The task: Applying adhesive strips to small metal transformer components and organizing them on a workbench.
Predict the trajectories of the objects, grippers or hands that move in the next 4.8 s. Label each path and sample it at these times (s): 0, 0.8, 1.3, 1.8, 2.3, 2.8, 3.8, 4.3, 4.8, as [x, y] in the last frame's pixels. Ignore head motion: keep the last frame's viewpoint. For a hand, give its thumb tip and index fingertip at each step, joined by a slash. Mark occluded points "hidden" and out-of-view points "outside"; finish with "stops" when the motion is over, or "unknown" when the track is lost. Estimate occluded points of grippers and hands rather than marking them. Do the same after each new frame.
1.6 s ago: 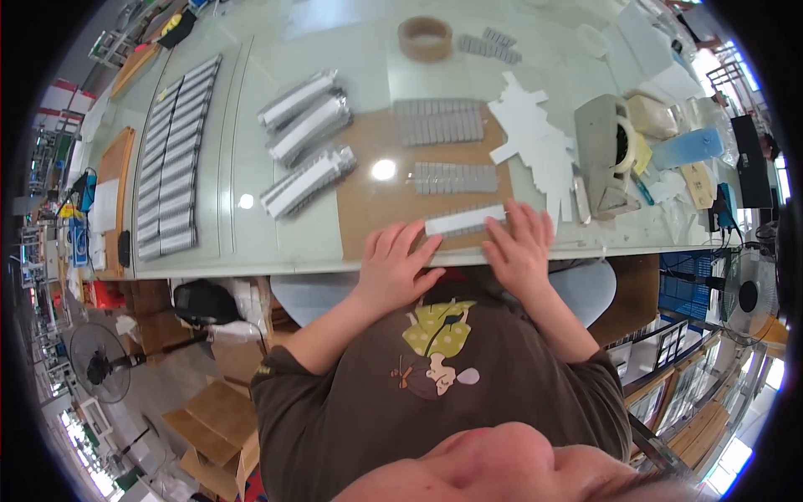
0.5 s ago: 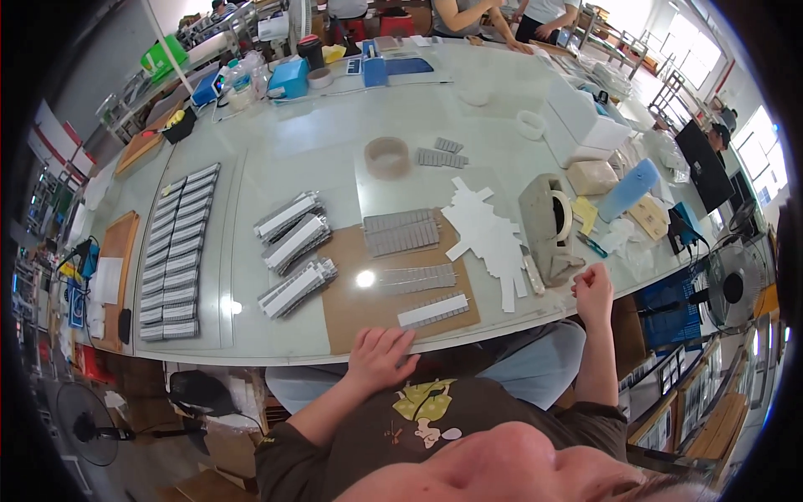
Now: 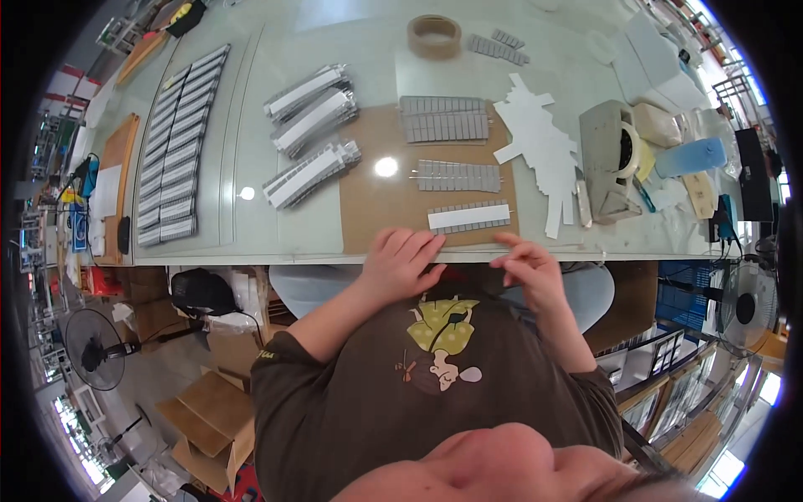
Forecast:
grey component row with white strip: [469, 217] [469, 217] [469, 217] [469, 217] [468, 224] [415, 252] [305, 180] stops
row of grey metal components: [458, 177] [458, 177] [458, 177] [458, 177] [458, 177] [458, 177] [455, 179] [457, 197] [457, 193]
left hand: [438, 266]/[439, 240] [439, 270]/[439, 242] [438, 271]/[438, 244] [438, 270]/[440, 243] [439, 273]/[435, 248] [395, 273]/[407, 273] [349, 218]/[339, 215] [413, 239]/[409, 231] [424, 230]/[420, 209]
right hand: [507, 259]/[506, 254] [463, 248]/[442, 236] [458, 251]/[441, 238] [454, 258]/[442, 239] [455, 258]/[462, 231] [444, 274]/[442, 245] [475, 196]/[473, 171] [477, 215]/[478, 189] [499, 227]/[508, 203]

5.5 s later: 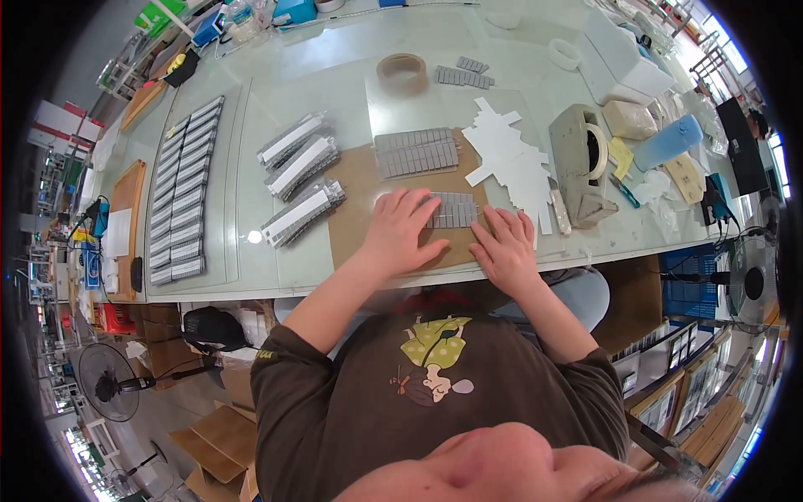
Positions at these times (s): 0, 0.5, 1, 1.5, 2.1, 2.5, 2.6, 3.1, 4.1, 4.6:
row of grey metal components: [437, 217] [447, 227] [449, 233] stops
left hand: [441, 243]/[432, 202] [451, 245]/[440, 199] [419, 277]/[409, 245] [424, 284]/[420, 262] [424, 280]/[421, 258] [425, 279]/[421, 259] [425, 279]/[421, 258] [430, 280]/[428, 256] [436, 285]/[438, 256] [436, 285]/[440, 255]
right hand: [474, 247]/[477, 226] [480, 263]/[482, 242] [460, 268]/[466, 241] [447, 274]/[448, 251] [435, 274]/[431, 254] [435, 273]/[432, 255] [436, 274]/[433, 255] [443, 271]/[439, 252] [454, 266]/[452, 250] [452, 266]/[449, 251]

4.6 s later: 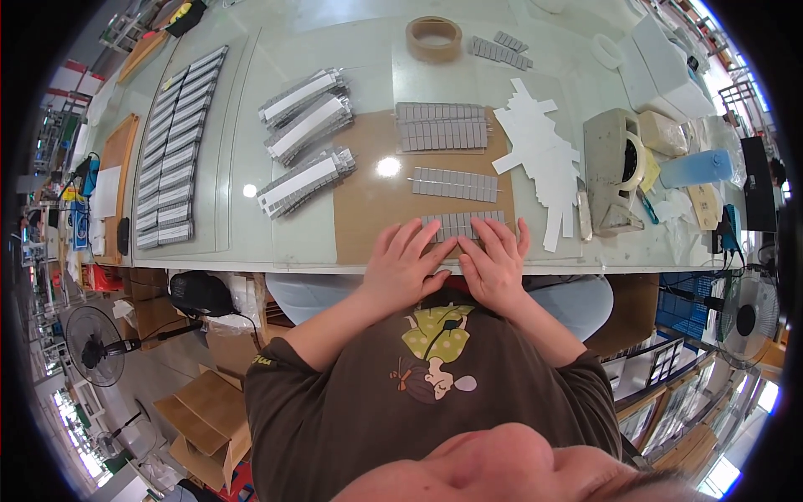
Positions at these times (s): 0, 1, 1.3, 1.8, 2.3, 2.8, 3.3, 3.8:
left hand: [444, 273]/[453, 242] [460, 272]/[463, 246] [459, 269]/[460, 243] [462, 269]/[464, 244] [462, 268]/[464, 244] [473, 271]/[477, 242] stops
right hand: [464, 255]/[464, 239] [477, 256]/[477, 239] [472, 257]/[471, 237] [477, 253]/[477, 237] [477, 253]/[477, 237] [490, 252]/[491, 236] [488, 254]/[489, 238] [495, 249]/[493, 234]

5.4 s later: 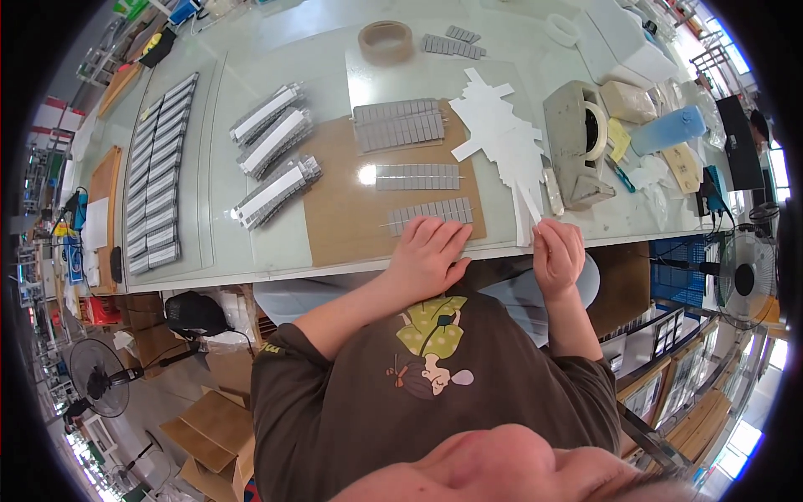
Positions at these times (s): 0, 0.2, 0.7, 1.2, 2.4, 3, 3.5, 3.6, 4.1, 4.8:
white adhesive strip: [527, 201] [527, 207] [489, 207] [456, 208] [433, 217] stops
left hand: [462, 261]/[467, 232] [469, 258]/[470, 225] [461, 264]/[465, 237] [401, 260]/[399, 237] [407, 259]/[401, 235] [401, 258]/[398, 234] [401, 258]/[397, 234] [403, 258]/[399, 234] [423, 279]/[419, 252] [419, 234]/[419, 230]
right hand: [535, 231]/[539, 225] [537, 232]/[543, 227] [549, 234]/[556, 228] [502, 211]/[500, 201] [472, 207]/[471, 199] [584, 198]/[591, 191] [611, 174]/[608, 171] [624, 209]/[621, 205] [477, 280]/[484, 277] [466, 224]/[469, 224]

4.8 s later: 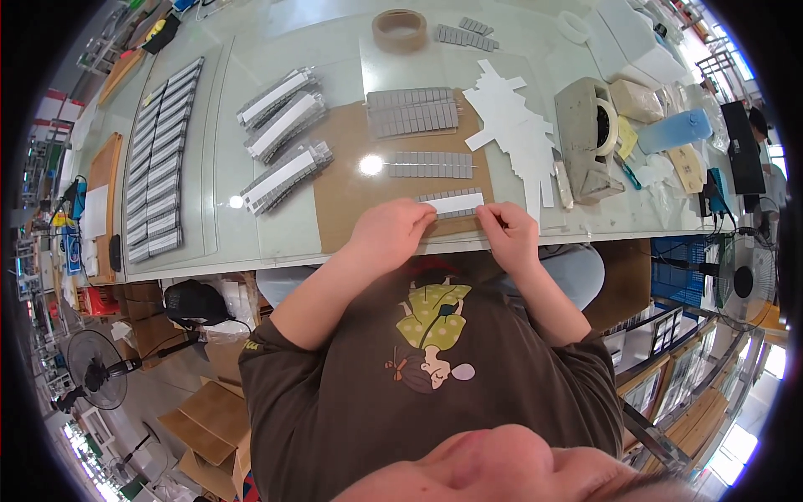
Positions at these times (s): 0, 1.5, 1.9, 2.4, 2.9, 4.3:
row of grey metal components: [443, 206] [443, 206] [445, 202] [371, 243] [284, 176] [282, 177]
row of grey metal components: [429, 164] [429, 164] [429, 164] [429, 164] [428, 170] [442, 209]
white adhesive strip: [445, 205] [443, 206] [445, 202] [371, 244] [284, 176] [282, 176]
left hand: [429, 222]/[429, 219] [398, 247]/[397, 219] [413, 259]/[411, 221] [363, 262]/[372, 260] [261, 196]/[255, 219] [411, 253]/[412, 235]
right hand: [476, 214]/[479, 214] [452, 238]/[455, 211] [488, 227]/[497, 203] [427, 244]/[419, 220] [449, 185]/[450, 167] [535, 232]/[537, 225]

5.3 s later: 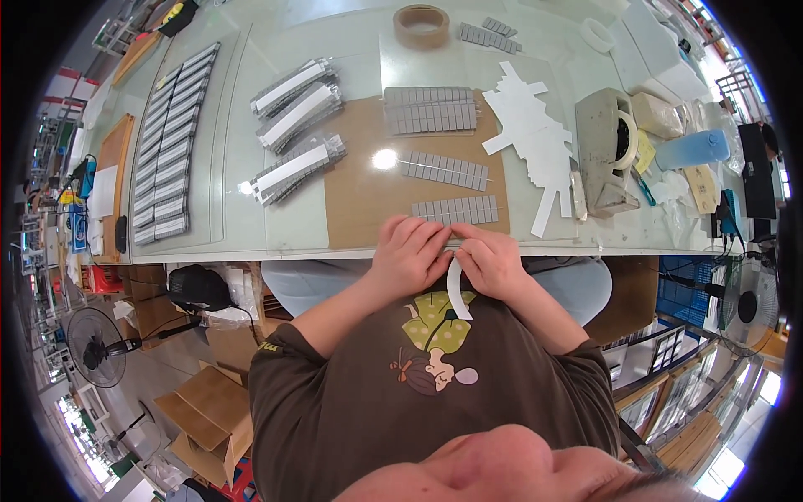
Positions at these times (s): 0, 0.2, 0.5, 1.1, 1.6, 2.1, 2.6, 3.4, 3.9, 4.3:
white adhesive strip: [454, 286] [453, 285] [455, 284] [455, 282] [472, 280] stops
left hand: [446, 253]/[446, 231] [445, 252]/[445, 230] [446, 253]/[447, 231] [448, 253]/[449, 231] [457, 255]/[460, 231] [467, 255]/[470, 225] [428, 256]/[432, 238] [470, 262]/[474, 229] stops
right hand: [457, 253]/[466, 252] [456, 254]/[465, 251] [461, 248]/[468, 247] [462, 246]/[468, 244] [484, 245]/[491, 245] [483, 246]/[488, 246] [502, 247]/[506, 246] [489, 243]/[496, 241] stops

